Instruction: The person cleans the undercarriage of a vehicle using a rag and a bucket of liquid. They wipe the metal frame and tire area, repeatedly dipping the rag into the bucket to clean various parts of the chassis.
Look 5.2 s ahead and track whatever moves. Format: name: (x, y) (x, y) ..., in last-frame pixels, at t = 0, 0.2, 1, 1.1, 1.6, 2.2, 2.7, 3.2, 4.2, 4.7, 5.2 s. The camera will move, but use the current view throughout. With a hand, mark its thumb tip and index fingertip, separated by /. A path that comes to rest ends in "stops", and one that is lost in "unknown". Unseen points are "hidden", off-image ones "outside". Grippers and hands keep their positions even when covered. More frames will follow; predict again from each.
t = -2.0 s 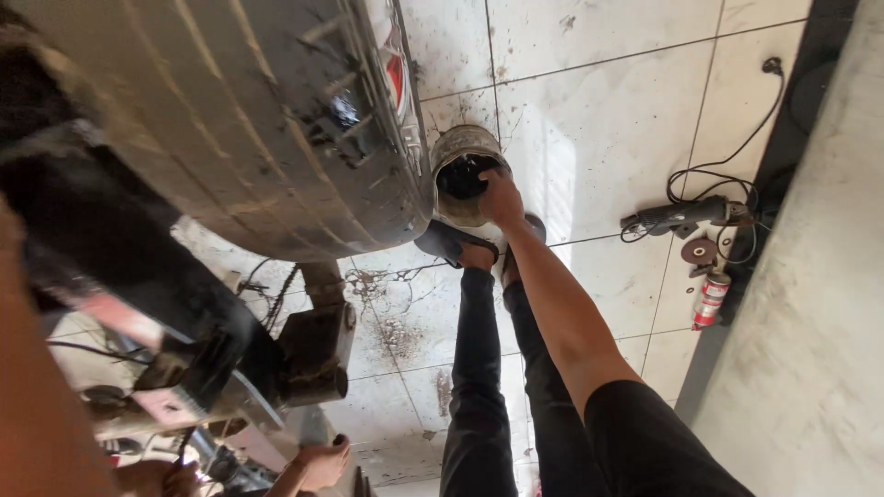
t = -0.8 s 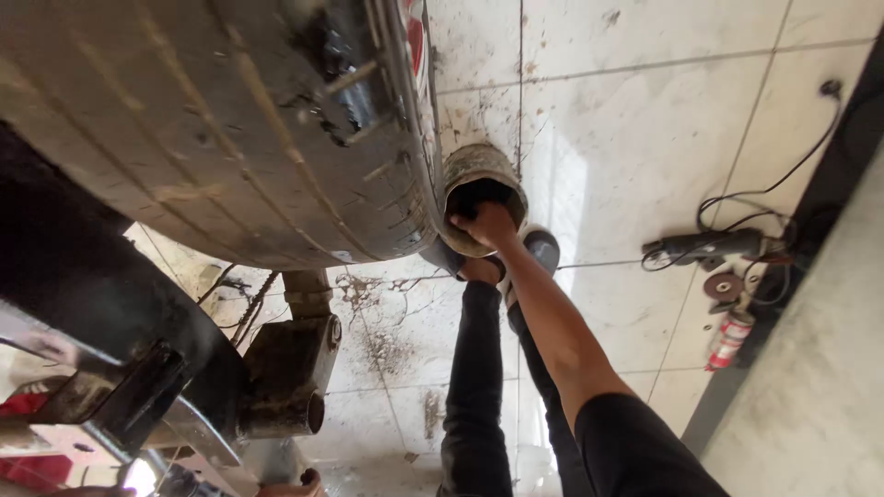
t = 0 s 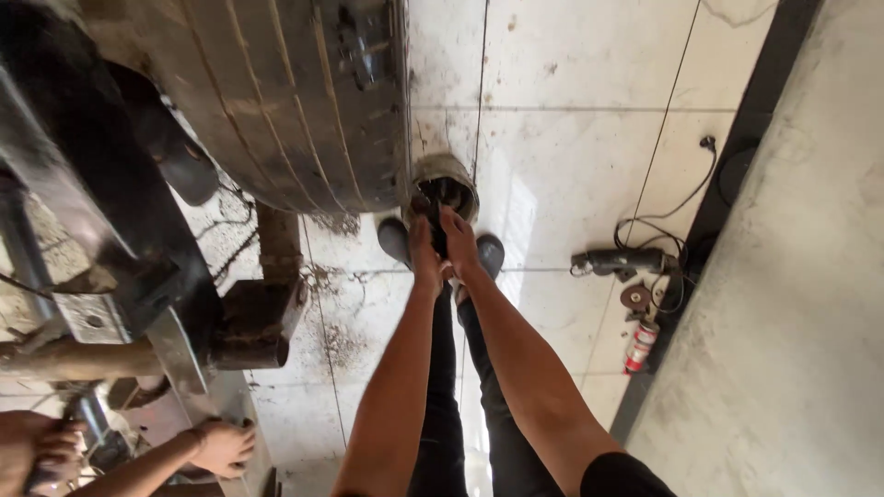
dark wet rag: (438, 229) (433, 204) (428, 225) (418, 242) (376, 194) (216, 106) (209, 89) (202, 95) (211, 110) (186, 15) (218, 152)
left hand: (420, 220)/(437, 225) (415, 201)/(439, 200) (420, 214)/(435, 224) (408, 211)/(425, 227) outside outside outside outside outside outside outside
right hand: (443, 207)/(433, 211) (430, 198)/(428, 204) (429, 225)/(430, 227) (422, 224)/(417, 231) (370, 199)/(384, 187) (221, 129)/(212, 92) (194, 130)/(199, 82) (192, 143)/(198, 95) (202, 136)/(212, 98) (185, 69)/outside (214, 161)/(220, 128)

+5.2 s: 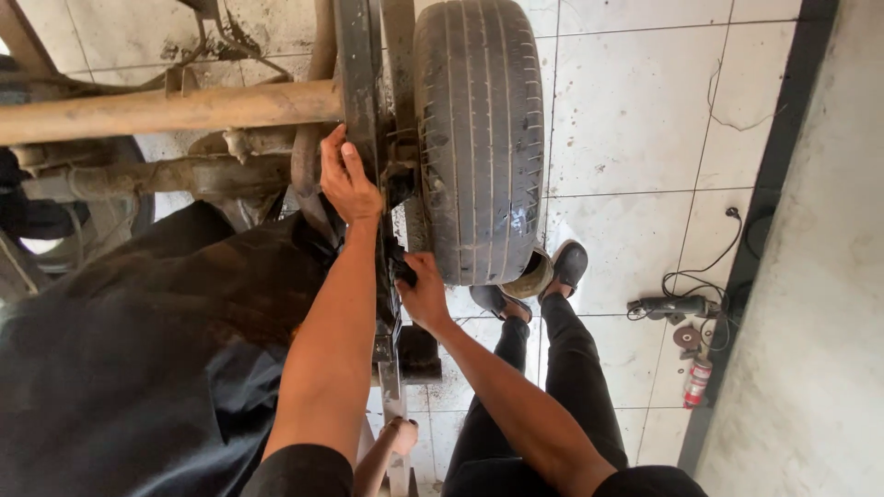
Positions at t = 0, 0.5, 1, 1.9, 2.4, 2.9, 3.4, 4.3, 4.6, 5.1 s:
dark wet rag: (403, 271) (399, 181) (423, 125) (418, 120) (394, 165) (385, 192) (394, 209) (391, 213) (411, 223) (433, 156)
left hand: (346, 141)/(345, 125) (345, 129)/(342, 115) (358, 127)/(352, 112) (342, 109)/(336, 95) (341, 117)/(332, 100) (340, 125)/(329, 111) (340, 127)/(330, 114) (332, 124)/(328, 116) (339, 122)/(336, 114) (357, 119)/(362, 113)
right hand: (401, 278)/(404, 250) (396, 194)/(407, 172) (410, 155)/(414, 152) (414, 158)/(420, 157) (385, 185)/(404, 147) (381, 205)/(395, 166) (377, 232)/(410, 176) (360, 225)/(409, 180) (398, 224)/(413, 193) (428, 171)/(434, 171)

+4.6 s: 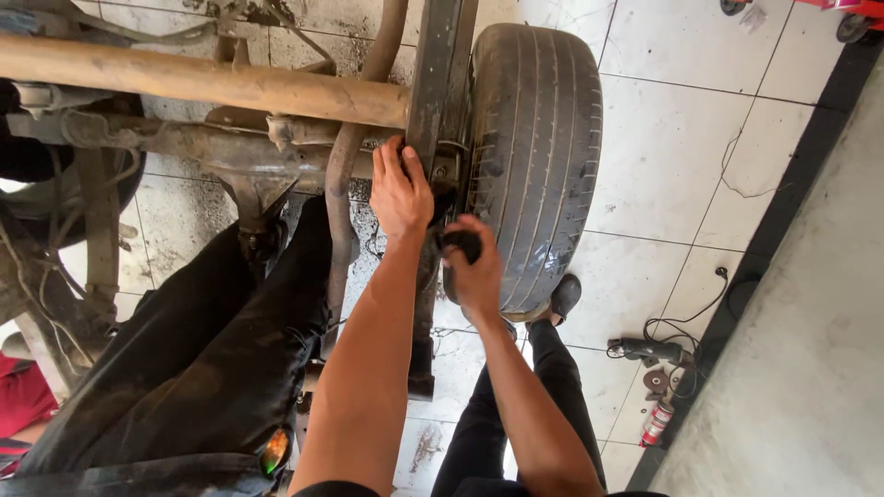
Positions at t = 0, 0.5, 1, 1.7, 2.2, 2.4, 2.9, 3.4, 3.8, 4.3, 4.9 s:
dark wet rag: (461, 244) (466, 170) (446, 102) (471, 47) outside outside (484, 94) (473, 133) (460, 115) (470, 128) (426, 109)
left hand: (407, 145)/(400, 133) (429, 146)/(425, 135) (424, 143)/(428, 132) (427, 132)/(428, 121) (422, 147)/(425, 140) (423, 148)/(425, 143) (429, 137)/(429, 132) (419, 150)/(417, 141) (416, 155)/(412, 148) (422, 154)/(419, 148) (447, 165)/(447, 154)
right hand: (450, 245)/(464, 215) (461, 185)/(464, 184) (437, 120)/(446, 85) (454, 63)/(464, 4) outside outside (477, 86)/(483, 66) (467, 132)/(487, 108) (460, 121)/(466, 88) (471, 142)/(468, 117) (469, 126)/(444, 106)

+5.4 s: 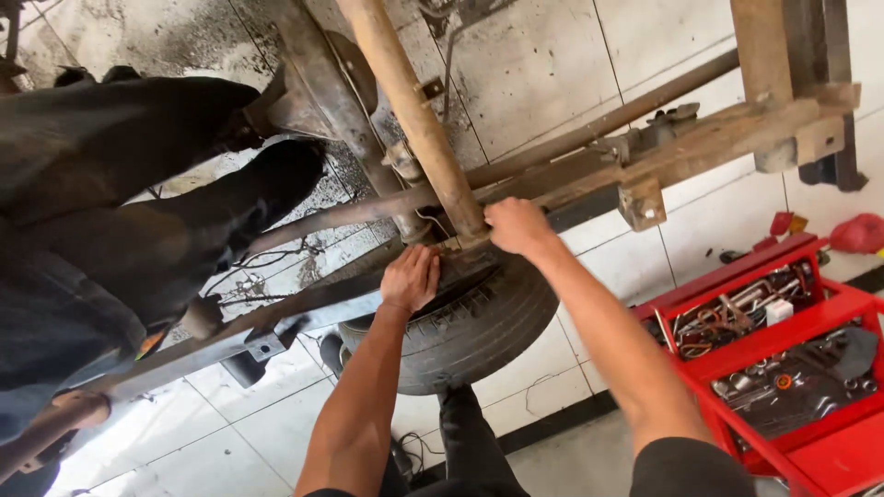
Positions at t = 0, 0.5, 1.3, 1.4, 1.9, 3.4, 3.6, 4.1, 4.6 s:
dark wet rag: (495, 214) (501, 211) (553, 198) (499, 226) (503, 211) (404, 258) (422, 257) (305, 291) (283, 285)
left hand: (432, 255)/(430, 251) (432, 254)/(432, 246) (435, 257)/(432, 252) (436, 260)/(432, 252) (437, 260)/(433, 252) (315, 313)/(337, 327) (320, 317)/(338, 332) (316, 317)/(332, 322) (332, 302)/(347, 314)
right hand: (502, 222)/(492, 218) (529, 212)/(521, 206) (548, 209)/(535, 199) (513, 231)/(504, 226) (506, 215)/(504, 210) (405, 264)/(407, 263) (406, 265)/(408, 261) (311, 296)/(304, 291) (266, 288)/(267, 285)

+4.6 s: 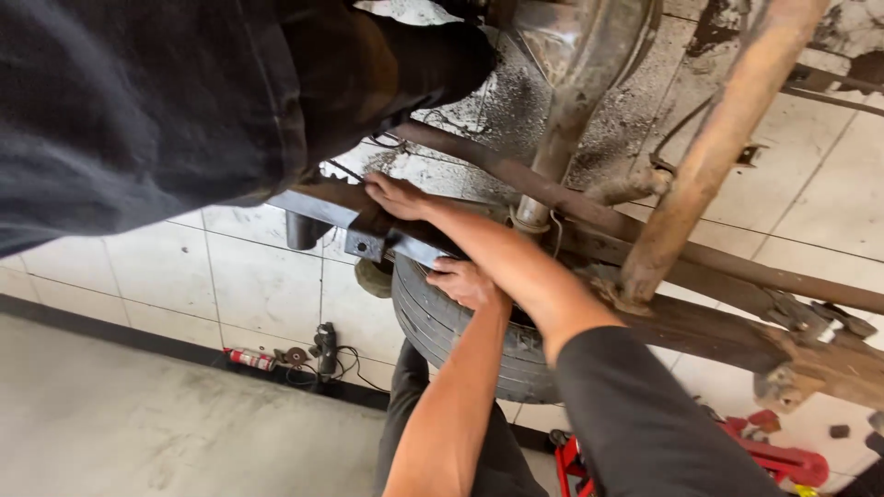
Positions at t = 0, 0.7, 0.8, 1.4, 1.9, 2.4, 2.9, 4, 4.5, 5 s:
dark wet rag: (383, 196) (412, 210) (385, 199) (383, 225) (392, 211) (400, 215) (395, 199) (545, 258) (615, 304) (598, 291)
right hand: (367, 189)/(366, 183) (408, 212)/(401, 197) (385, 202)/(378, 187) (389, 241)/(383, 220) (399, 227)/(389, 211) (406, 227)/(394, 213) (392, 199)/(383, 191) (543, 262)/(540, 258) (644, 333)/(630, 321) (606, 304)/(598, 292)

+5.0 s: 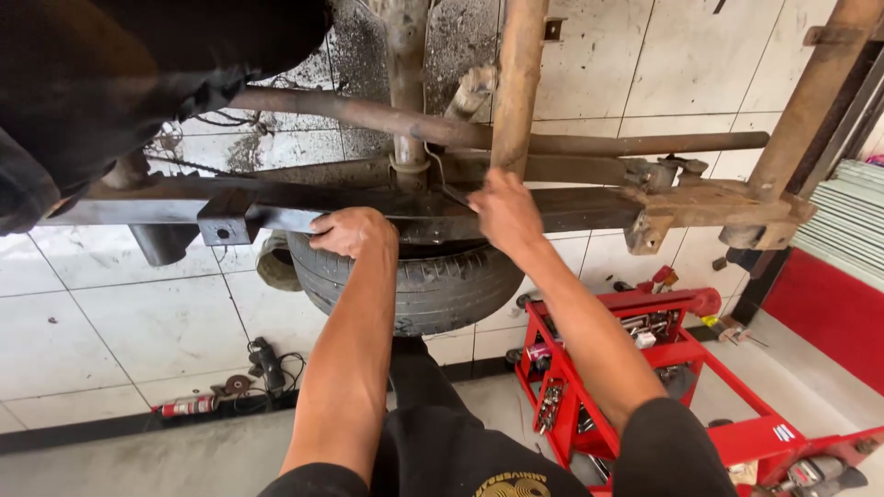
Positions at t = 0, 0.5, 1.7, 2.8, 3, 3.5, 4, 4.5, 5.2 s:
dark wet rag: (466, 199) (494, 208) (449, 173) (436, 196) (506, 212) (452, 205) (498, 213) (551, 210) (489, 212)
left hand: (310, 231)/(314, 244) (321, 231)/(324, 244) (321, 235)/(324, 250) (316, 233)/(319, 246) (318, 234)/(319, 245) (318, 243)/(321, 258) (317, 250)/(318, 262) (324, 241)/(323, 257) (318, 242)/(320, 256)
right hand: (476, 208)/(466, 201) (490, 215)/(484, 211) (450, 190)/(452, 190) (455, 198)/(441, 204) (516, 226)/(493, 219) (429, 200)/(466, 211) (509, 242)/(496, 221) (532, 227)/(538, 221) (503, 208)/(501, 197)

